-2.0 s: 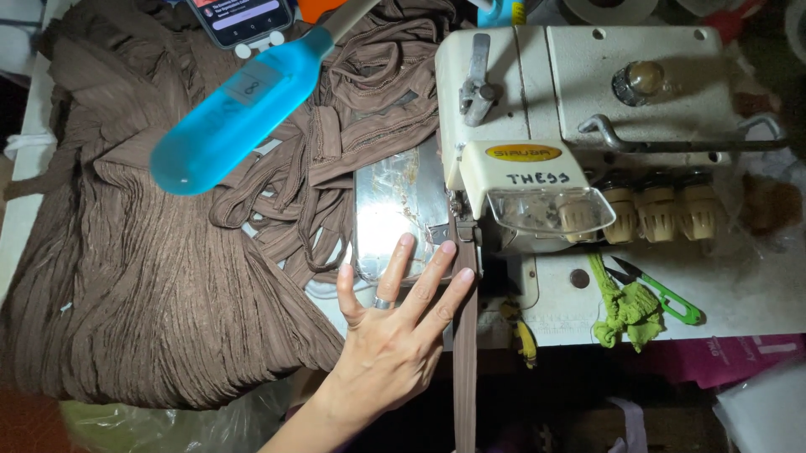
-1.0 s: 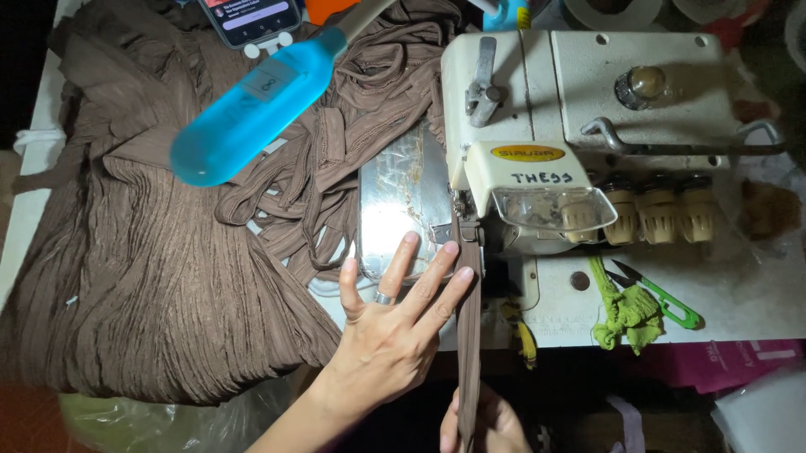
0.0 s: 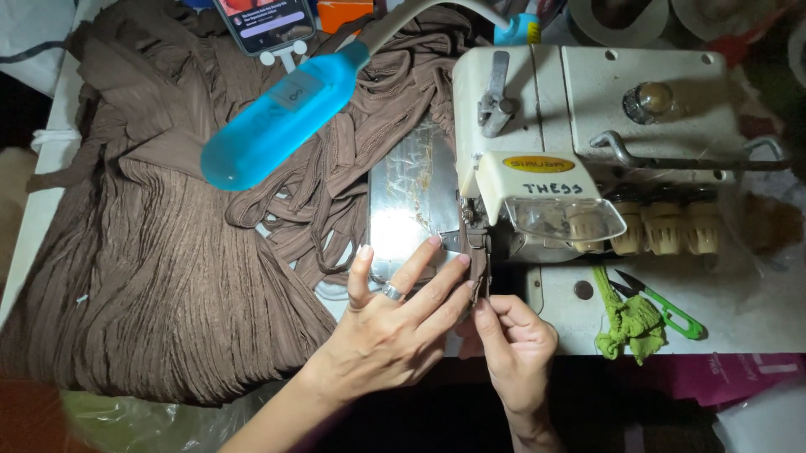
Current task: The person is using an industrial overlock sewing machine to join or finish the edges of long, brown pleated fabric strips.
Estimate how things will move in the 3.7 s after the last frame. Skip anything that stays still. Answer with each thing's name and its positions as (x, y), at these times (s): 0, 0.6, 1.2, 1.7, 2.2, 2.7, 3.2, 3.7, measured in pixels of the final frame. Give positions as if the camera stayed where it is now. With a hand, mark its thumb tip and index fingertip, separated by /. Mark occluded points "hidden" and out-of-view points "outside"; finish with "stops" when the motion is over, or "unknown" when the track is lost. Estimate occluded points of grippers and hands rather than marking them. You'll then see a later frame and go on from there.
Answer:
brown pleated fabric strip: (479, 258) (479, 222) hidden hidden hidden hidden hidden hidden
brown pleated fabric strip: hidden hidden (154, 145) (156, 128) (391, 329) (437, 370) (466, 347) (521, 341)
left hand: (441, 327)/(468, 285) (483, 295)/(491, 237) (193, 253)/(156, 254) (218, 163)/(225, 174) (371, 329)/(384, 267) (394, 331)/(399, 322) (424, 258)/(443, 247) (391, 259)/(415, 244)
right hand: (479, 305)/(466, 312) (497, 291)/(486, 317) (465, 358)/(457, 370) unknown

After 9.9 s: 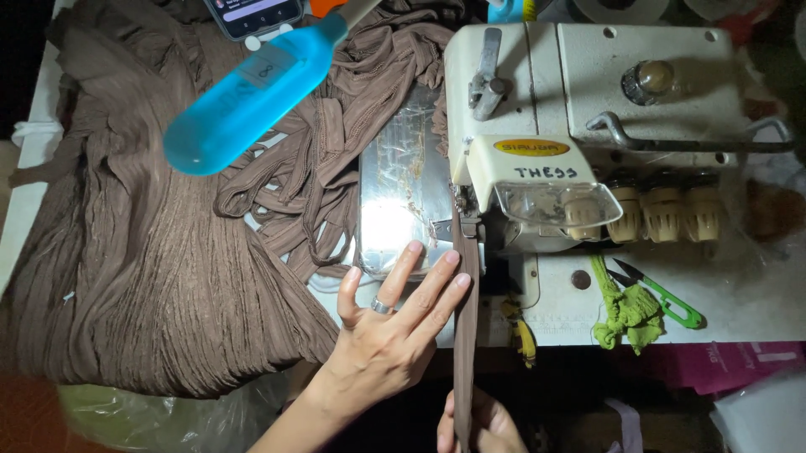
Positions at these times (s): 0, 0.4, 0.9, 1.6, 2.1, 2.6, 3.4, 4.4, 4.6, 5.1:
brown pleated fabric strip: (465, 317) (467, 298) (471, 268) (474, 220) hidden hidden hidden hidden hidden hidden
brown pleated fabric strip: hidden hidden hidden hidden hidden hidden (105, 241) (369, 390) (482, 387) (468, 354)
left hand: (423, 319)/(463, 274) (437, 322)/(468, 273) (444, 314)/(469, 267) (479, 304)/(488, 231) (233, 297)/(194, 299) (167, 297)/(155, 311) (102, 287)/(117, 285) (286, 347)/(296, 305) (449, 439)/(501, 430) (437, 250)/(457, 246)
right hand: (447, 429)/(447, 413) (460, 366)/(441, 354) (467, 308)/(447, 309) (483, 324)/(466, 349) (467, 356)/(448, 362) (407, 390)/(442, 333) (387, 434)/(375, 375) (445, 416)/(439, 372) (466, 424)/(450, 399) (485, 404)/(484, 359)

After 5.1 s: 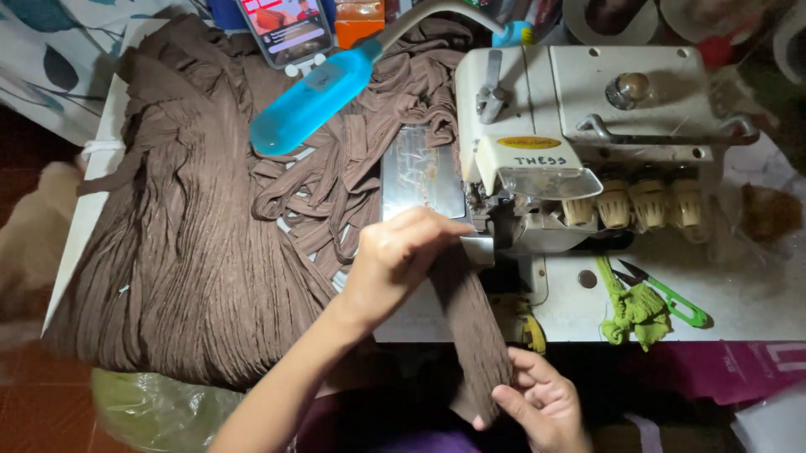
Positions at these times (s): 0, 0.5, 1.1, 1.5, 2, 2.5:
brown pleated fabric strip: (479, 337) (523, 374) (475, 392) (480, 310) (515, 323) (509, 336)
left hand: (449, 236)/(466, 233) (431, 292)/(460, 275) (420, 376)/(418, 366) (433, 213)/(428, 205) (397, 249)/(410, 249) (402, 240)/(412, 233)
right hand: (496, 392)/(495, 352) (542, 387)/(537, 366) (521, 414)/(510, 394) (516, 375)/(517, 328) (590, 386)/(584, 362) (580, 399)/(572, 365)

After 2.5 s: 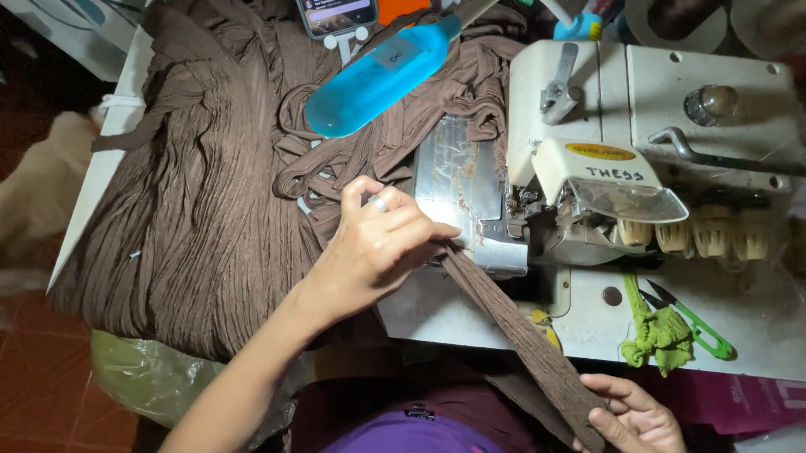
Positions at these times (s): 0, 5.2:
brown pleated fabric strip: (531, 349) (507, 311)
left hand: (441, 240)/(451, 234) (462, 294)/(514, 261)
right hand: (591, 417)/(584, 380) (462, 399)/(467, 404)

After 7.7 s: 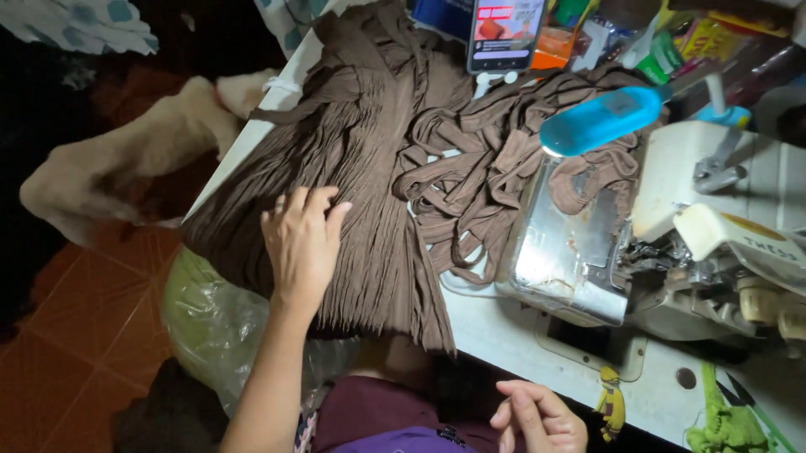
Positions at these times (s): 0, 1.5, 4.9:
brown pleated fabric strip: hidden (528, 374) (600, 364)
left hand: (345, 203)/(331, 190) (503, 326)/(513, 312) (559, 339)/(615, 294)
right hand: (514, 392)/(496, 386) (532, 442)/(540, 388) unknown

